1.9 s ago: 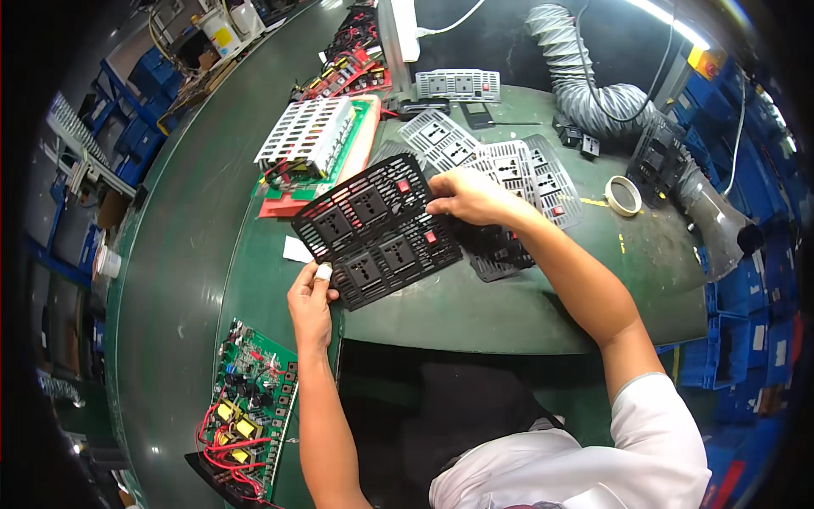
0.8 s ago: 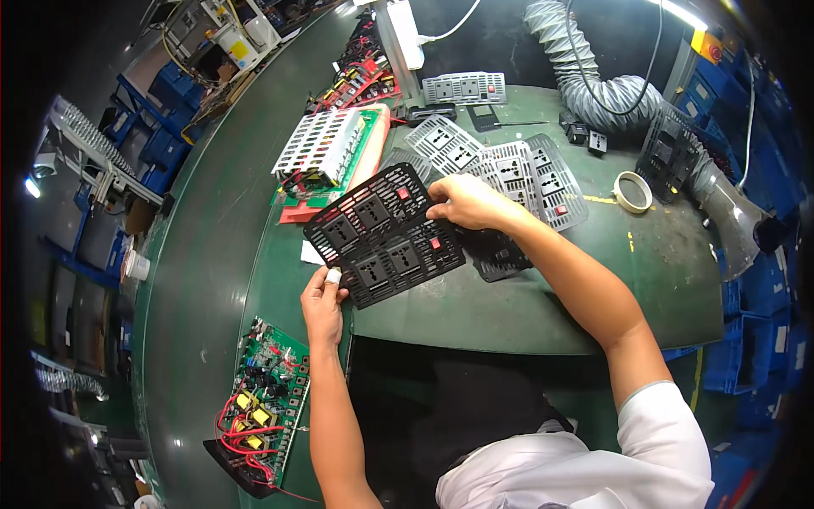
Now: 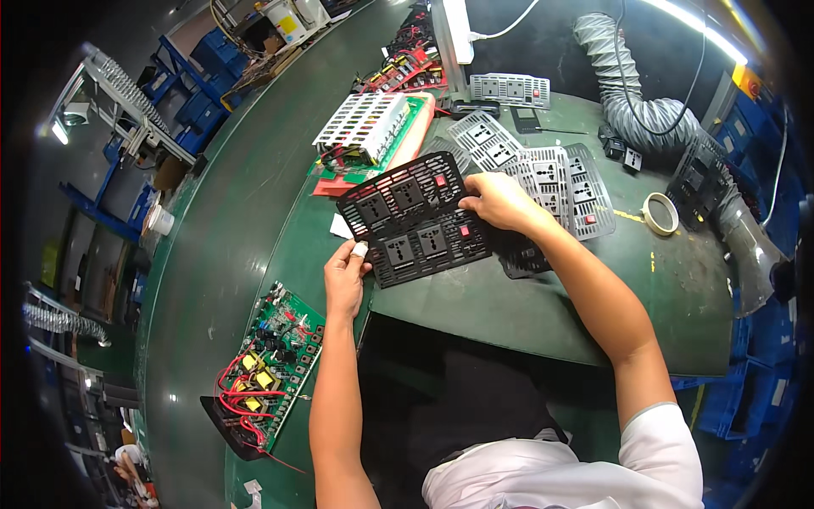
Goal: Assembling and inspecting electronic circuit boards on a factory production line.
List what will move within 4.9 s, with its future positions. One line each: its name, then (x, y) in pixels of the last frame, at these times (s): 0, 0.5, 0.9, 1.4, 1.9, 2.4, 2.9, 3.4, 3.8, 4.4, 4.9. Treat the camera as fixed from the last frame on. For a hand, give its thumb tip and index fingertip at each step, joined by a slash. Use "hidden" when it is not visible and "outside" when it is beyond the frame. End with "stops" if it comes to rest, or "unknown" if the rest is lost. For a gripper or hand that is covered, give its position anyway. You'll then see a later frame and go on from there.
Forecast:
black vented socket panel with red switch: (399, 197) (393, 196) (385, 199) (396, 219) (402, 218) (358, 239) (263, 252) (273, 277) (287, 261) (291, 233) (332, 248)
left hand: (362, 251)/(362, 236) (353, 248)/(350, 235) (341, 255)/(339, 241) (347, 252)/(348, 248) (345, 246)/(350, 233) (296, 268)/(301, 255) (234, 307)/(229, 292) (242, 319)/(239, 302) (233, 331)/(203, 298) (307, 443)/(308, 434) (374, 415)/(371, 392)
right hand: (462, 205)/(472, 196) (453, 204)/(465, 199) (447, 206)/(460, 200) (450, 206)/(456, 196) (466, 210)/(473, 197) (433, 229)/(438, 217) (289, 242)/(293, 253) (300, 269)/(306, 282) (301, 258)/(296, 257) (306, 218)/(297, 215) (328, 234)/(325, 245)

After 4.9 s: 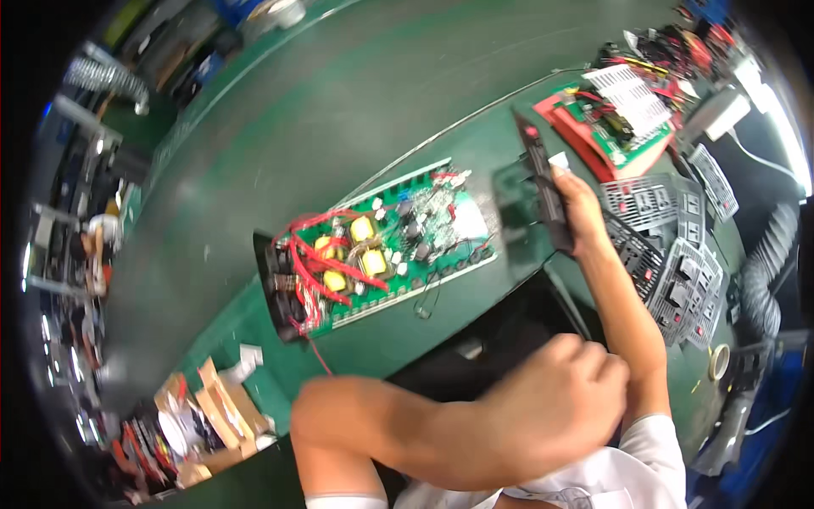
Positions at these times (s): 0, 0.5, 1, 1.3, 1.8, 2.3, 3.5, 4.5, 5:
black vented socket panel with red switch: (544, 182) (524, 207) (541, 220) (530, 223) (530, 222) (534, 217) (484, 137) (498, 158) (498, 163)
left hand: (585, 412)/(591, 390) (656, 470)/(664, 453) (633, 471)/(637, 456) (628, 489)/(642, 469) (645, 481)/(664, 454) (583, 440)/(613, 423) (445, 165)/(444, 135) (439, 190)/(456, 177) (434, 165)/(439, 152)
right hand: (554, 169)/(537, 173) (547, 184)/(526, 186) (563, 199)/(543, 198) (550, 203)/(535, 206) (554, 199)/(534, 205) (558, 198)/(538, 195) (467, 210)/(493, 142) (513, 170)/(491, 166) (519, 177)/(494, 174)

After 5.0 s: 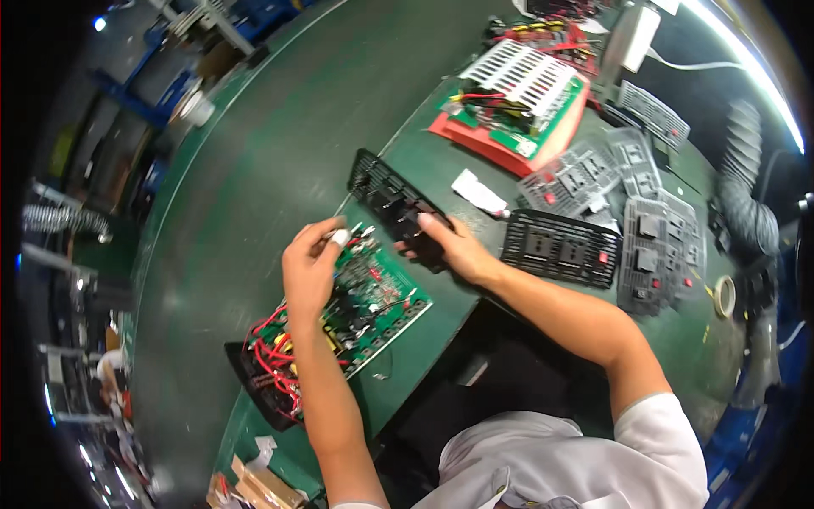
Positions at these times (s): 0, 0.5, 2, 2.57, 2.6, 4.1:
black vented socket panel with red switch: (398, 210) (405, 197) (381, 220) (382, 227) (389, 227) (388, 233)
left hand: (336, 241)/(338, 226) (323, 253)/(323, 220) (355, 235)/(354, 222) (361, 233)/(357, 222) (362, 233)/(359, 222) (362, 241)/(359, 227)
right hand: (420, 218)/(402, 220) (431, 208)/(410, 202) (408, 250)/(395, 212) (402, 255)/(393, 212) (403, 255)/(392, 213) (395, 244)/(382, 205)

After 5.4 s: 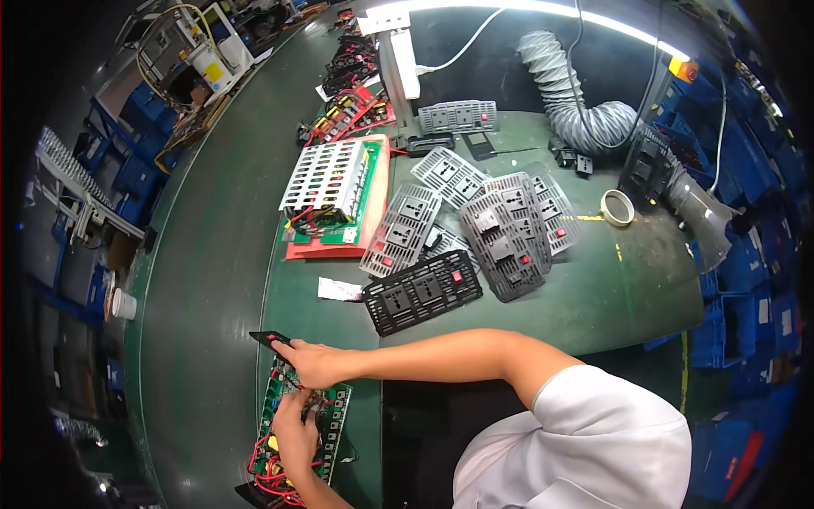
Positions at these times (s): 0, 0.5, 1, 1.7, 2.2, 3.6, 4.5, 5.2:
left hand: (308, 412)/(307, 393) (298, 395)/(293, 380) (282, 383)/(281, 370) (308, 382)/(303, 371) (310, 382)/(306, 373) (335, 408)/(325, 393) (305, 407)/(301, 395) (320, 398)/(313, 389)
right hand: (304, 383)/(276, 340) (291, 388)/(271, 343) (300, 383)/(275, 340) (308, 362)/(283, 337) (309, 363)/(284, 338) (299, 377)/(272, 340) (303, 378)/(273, 342) (309, 359)/(284, 333)

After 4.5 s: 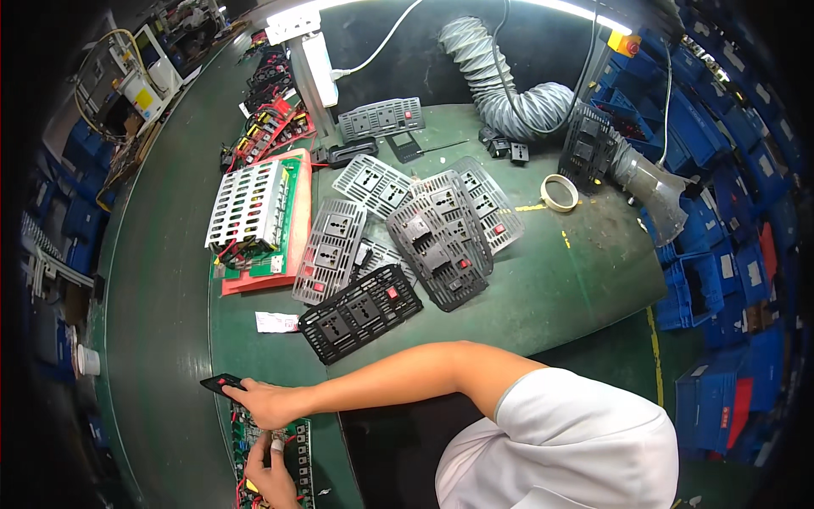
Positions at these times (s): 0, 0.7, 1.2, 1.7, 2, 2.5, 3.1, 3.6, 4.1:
left hand: (272, 447)/(265, 435) (282, 436)/(274, 428) (284, 425)/(277, 418) (275, 430)/(270, 424) (278, 422)/(275, 424) (280, 444)/(267, 426) (266, 447)/(259, 438) (247, 415)/(235, 409) (249, 417)/(240, 407)
right hand: (262, 418)/(227, 386) (263, 399)/(234, 376) unknown

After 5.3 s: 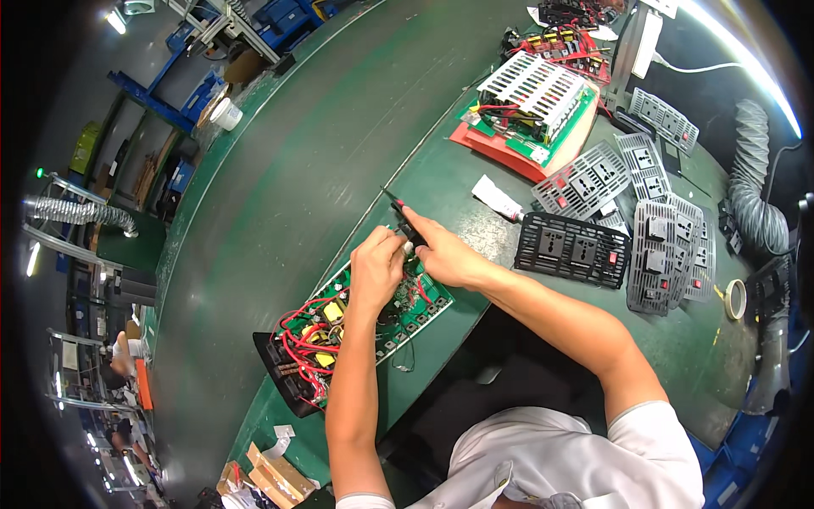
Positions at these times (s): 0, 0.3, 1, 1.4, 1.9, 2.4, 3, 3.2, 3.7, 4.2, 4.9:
black vented socket panel with red switch: (408, 224) (406, 230) (413, 235) (382, 247) stops
left hand: (400, 247)/(402, 240) (382, 253)/(383, 231) (289, 283)/(282, 255) (285, 283)/(286, 271) (331, 295)/(331, 258) (337, 294)/(336, 258) (332, 296)/(330, 263) (340, 300)/(335, 261) (391, 281)/(391, 240) (379, 267)/(389, 260) (399, 285)/(409, 274)
right hand: (419, 250)/(407, 209) (423, 251)/(409, 211) (432, 244)/(419, 207) (427, 345)/(393, 342) (409, 285)/(410, 280) (438, 342)/(420, 339) (408, 368)/(410, 359) (406, 313)/(408, 312) (397, 275)/(395, 268) (438, 265)/(425, 265) (423, 274)/(427, 271)

